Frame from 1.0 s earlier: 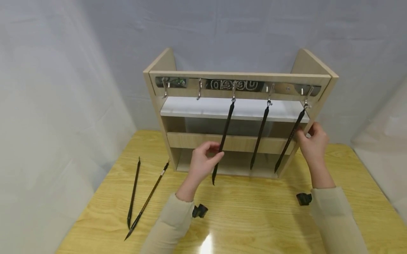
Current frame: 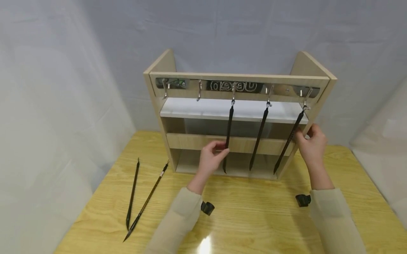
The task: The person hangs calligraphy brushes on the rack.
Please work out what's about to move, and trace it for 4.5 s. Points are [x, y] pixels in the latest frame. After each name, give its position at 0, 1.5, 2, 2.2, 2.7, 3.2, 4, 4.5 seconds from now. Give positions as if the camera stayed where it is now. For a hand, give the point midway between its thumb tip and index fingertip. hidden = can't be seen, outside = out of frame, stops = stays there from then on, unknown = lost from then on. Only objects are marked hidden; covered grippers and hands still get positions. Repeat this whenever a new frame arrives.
left hand: [222, 146] [222, 144] [222, 144] [222, 144] [215, 149] [197, 156] [140, 169] [120, 178]

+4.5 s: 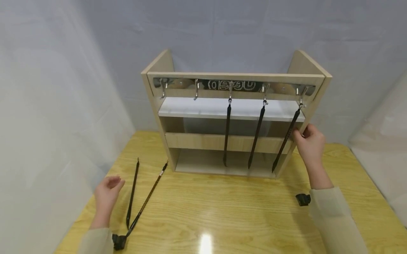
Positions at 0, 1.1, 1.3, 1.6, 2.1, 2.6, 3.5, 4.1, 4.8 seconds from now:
black calligraphy brush: [132, 194] [132, 194] [134, 193] [133, 193] [133, 193] [130, 193] [134, 171] [146, 160] [164, 150]
left hand: [120, 177] [131, 185] [132, 186] [132, 187] [131, 187] [130, 187] [130, 167] [144, 160] [163, 153]

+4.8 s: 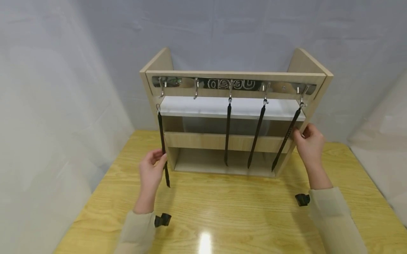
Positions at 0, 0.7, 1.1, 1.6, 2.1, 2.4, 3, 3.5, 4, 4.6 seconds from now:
black calligraphy brush: [163, 150] [186, 144] [192, 143] [193, 143] [193, 142] [195, 139] [197, 136] stops
left hand: [162, 152] [183, 147] [189, 146] [190, 145] [190, 144] [191, 142] stops

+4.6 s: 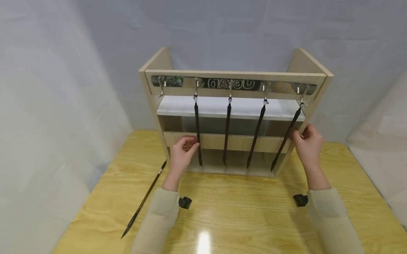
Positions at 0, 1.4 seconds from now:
left hand: [192, 141] [156, 174]

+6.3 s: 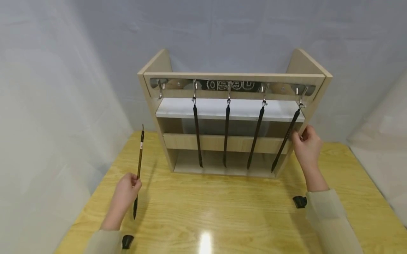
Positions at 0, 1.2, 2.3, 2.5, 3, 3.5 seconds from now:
brown calligraphy brush with white label: [139, 175] [146, 153] [154, 148] [155, 146] [157, 146] [164, 142]
left hand: [136, 178] [144, 164] [151, 161] [152, 160] [154, 160] [162, 152]

